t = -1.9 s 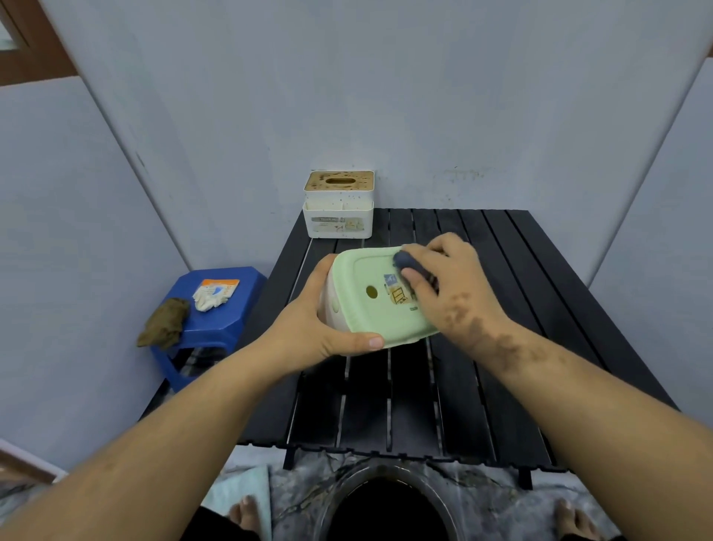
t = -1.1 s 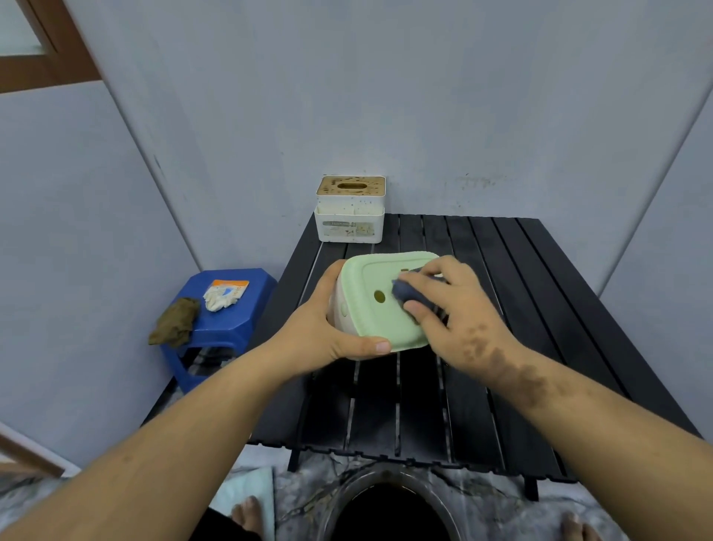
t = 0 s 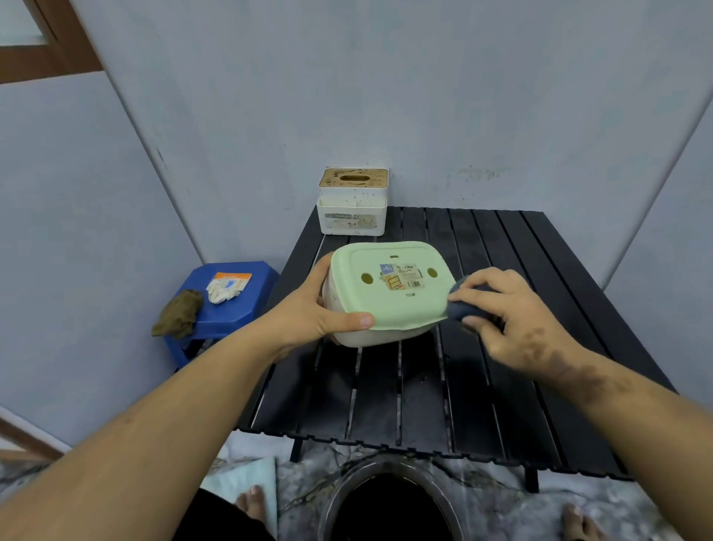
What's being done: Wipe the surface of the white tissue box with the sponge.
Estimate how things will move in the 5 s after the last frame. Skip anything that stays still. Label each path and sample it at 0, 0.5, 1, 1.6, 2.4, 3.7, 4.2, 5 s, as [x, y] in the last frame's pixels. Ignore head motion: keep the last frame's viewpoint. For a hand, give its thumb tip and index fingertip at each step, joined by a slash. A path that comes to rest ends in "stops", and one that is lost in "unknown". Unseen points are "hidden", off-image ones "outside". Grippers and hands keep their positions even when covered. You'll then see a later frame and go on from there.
white and green tissue box with cartoon face: [390, 291] [388, 291] [402, 308] [400, 303] [420, 306] [441, 336] [444, 340] [447, 338]
dark blue sponge cloth: [465, 306] [476, 312] [488, 289] [488, 338] [507, 301] [529, 349] [445, 280] [533, 323]
left hand: [371, 323]/[357, 254] [358, 306]/[350, 256] [361, 331]/[357, 263] [360, 324]/[358, 263] [382, 360]/[373, 267] [400, 369]/[380, 299] [416, 365]/[388, 293] [419, 362]/[395, 293]
right hand: [467, 322]/[449, 299] [468, 312]/[459, 299] [478, 286]/[476, 266] [474, 335]/[474, 328] [479, 313]/[485, 275] [522, 348]/[503, 310] [442, 292]/[432, 270] [527, 332]/[513, 303]

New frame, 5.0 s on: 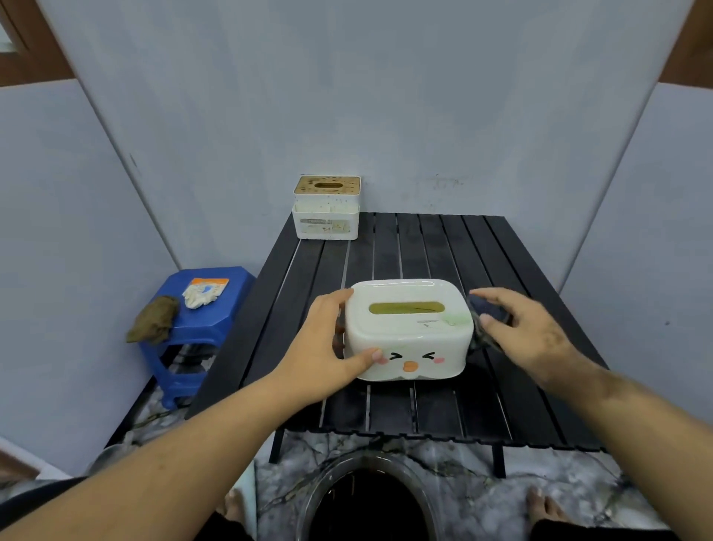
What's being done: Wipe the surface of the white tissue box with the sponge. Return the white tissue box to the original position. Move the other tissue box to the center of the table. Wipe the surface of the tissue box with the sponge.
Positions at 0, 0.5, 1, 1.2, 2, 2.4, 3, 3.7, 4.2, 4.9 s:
white and green tissue box with cartoon face: [409, 329] [424, 273] [450, 209] stops
white tissue box with wooden lid: [328, 207] [328, 207] [328, 207] [328, 207] [328, 207] [325, 207] [337, 208] [397, 330] [396, 332] [393, 337]
dark blue sponge cloth: [486, 315] [494, 276] [495, 200] [495, 201] [396, 194] [357, 201] [376, 201] [470, 348] [460, 296] [351, 277]
left hand: [384, 352]/[361, 290] [396, 287]/[376, 238] [435, 215]/[422, 190] [437, 213]/[423, 189] [319, 203]/[305, 180] [309, 223]/[296, 197] [320, 225]/[305, 201] [369, 366]/[348, 316] [351, 368]/[341, 350] [356, 366]/[337, 362]
right hand: [481, 323]/[468, 297] [462, 304]/[475, 254] [473, 222]/[480, 199] [477, 221]/[481, 198] [395, 201]/[388, 175] [337, 219]/[349, 195] [355, 219]/[365, 189] [436, 367]/[458, 309] [452, 310]/[450, 280] [349, 272]/[338, 270]

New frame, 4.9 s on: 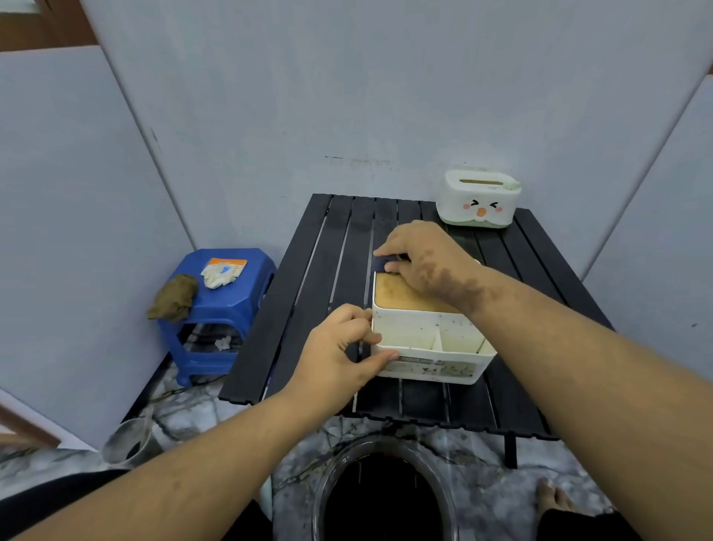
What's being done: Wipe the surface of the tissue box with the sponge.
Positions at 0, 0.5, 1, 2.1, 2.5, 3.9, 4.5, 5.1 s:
dark blue sponge cloth: [388, 263] [389, 289] [435, 262] [390, 267] [437, 264] [401, 259] [490, 303] [391, 300]
left hand: [393, 353]/[378, 348] [402, 356]/[374, 352] [405, 351]/[372, 352] [404, 351]/[370, 348] [406, 351]/[372, 350] [411, 350]/[374, 349] stops
right hand: [387, 258]/[373, 256] [388, 290]/[371, 281] [437, 263]/[425, 263] [389, 266]/[373, 259] [442, 269]/[425, 265] [407, 259]/[393, 260] [500, 322]/[479, 304] [393, 299]/[378, 304]

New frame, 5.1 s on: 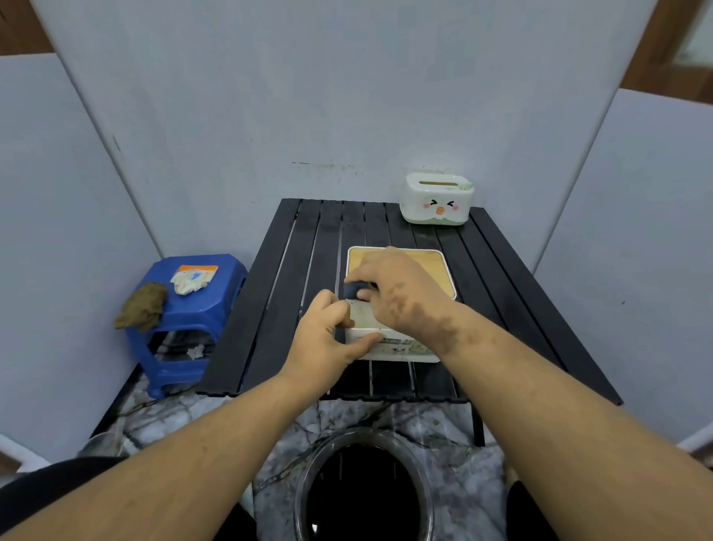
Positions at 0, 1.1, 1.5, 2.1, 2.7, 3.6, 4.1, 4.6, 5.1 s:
white tissue box with wooden lid: [401, 305] [395, 275] [382, 293] [379, 291] [376, 285] [377, 285] [377, 289] stops
dark blue sponge cloth: [358, 289] [471, 260] [450, 281] [452, 253] [413, 250] [409, 245] [409, 255] [414, 253] [411, 259]
left hand: [378, 339]/[344, 337] [362, 241]/[356, 220] [367, 236]/[374, 224] [367, 231]/[370, 214] [365, 275]/[365, 234] [366, 276]/[368, 232] [367, 278]/[368, 237] stops
right hand: [359, 287]/[346, 293] [458, 272]/[456, 242] [437, 295]/[435, 273] [448, 262]/[458, 233] [414, 271]/[410, 243] [406, 254]/[403, 241] [390, 264]/[380, 249] [410, 255]/[402, 246] [388, 265]/[377, 257]

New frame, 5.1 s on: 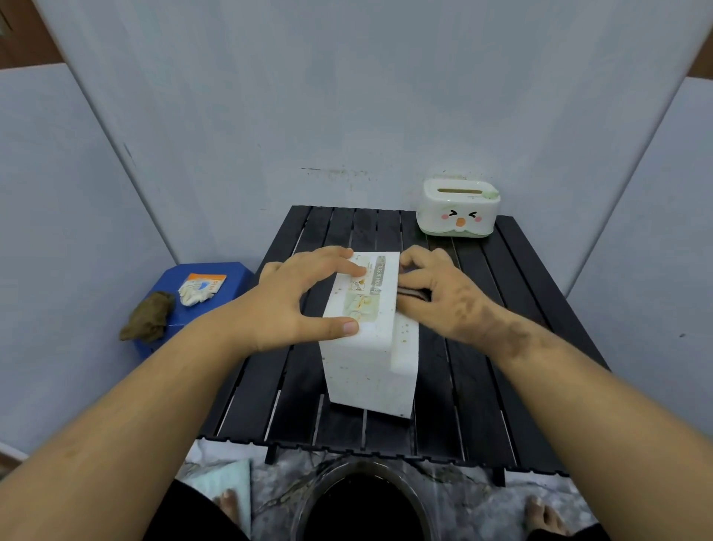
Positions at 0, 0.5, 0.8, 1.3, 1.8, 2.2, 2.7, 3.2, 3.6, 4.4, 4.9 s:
dark blue sponge cloth: [413, 292] [422, 292] [418, 293] [426, 292] [420, 342] [420, 340] [424, 338] [422, 334] [427, 343] [425, 298] [424, 292]
right hand: [386, 299]/[374, 289] [412, 301]/[403, 287] [392, 308]/[381, 291] [435, 308]/[422, 292] [395, 350]/[383, 341] [383, 352]/[373, 333] [418, 347]/[404, 327] [405, 340]/[393, 321] [413, 353]/[397, 336] [432, 310]/[416, 289] [427, 301]/[415, 282]

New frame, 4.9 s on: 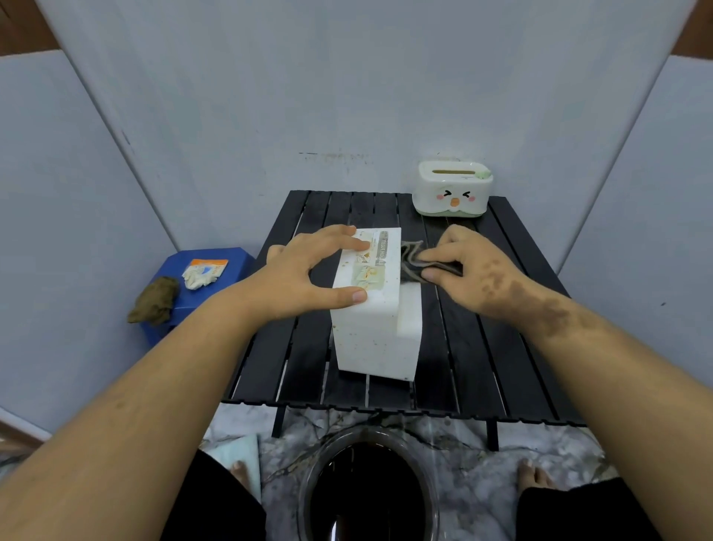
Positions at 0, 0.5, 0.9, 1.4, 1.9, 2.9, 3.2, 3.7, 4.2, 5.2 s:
dark blue sponge cloth: [420, 262] [434, 304] [417, 231] [388, 276] [375, 259] [412, 227] [378, 259] [383, 247] [397, 238] [379, 232]
left hand: [363, 293]/[368, 245] [363, 293]/[370, 244] [372, 312]/[347, 235] [369, 307]/[352, 243] [367, 308]/[351, 237] [368, 307]/[350, 241] [367, 307]/[352, 240] [364, 300]/[348, 245] [392, 314]/[350, 276] [387, 314]/[341, 279]
right hand: [423, 270]/[412, 254] [454, 314]/[435, 300] [431, 242]/[411, 224] [408, 282]/[384, 265] [408, 258]/[371, 249] [398, 228]/[414, 189] [375, 269]/[373, 248] [383, 245]/[373, 228] [386, 250]/[377, 230] [357, 236]/[350, 225]

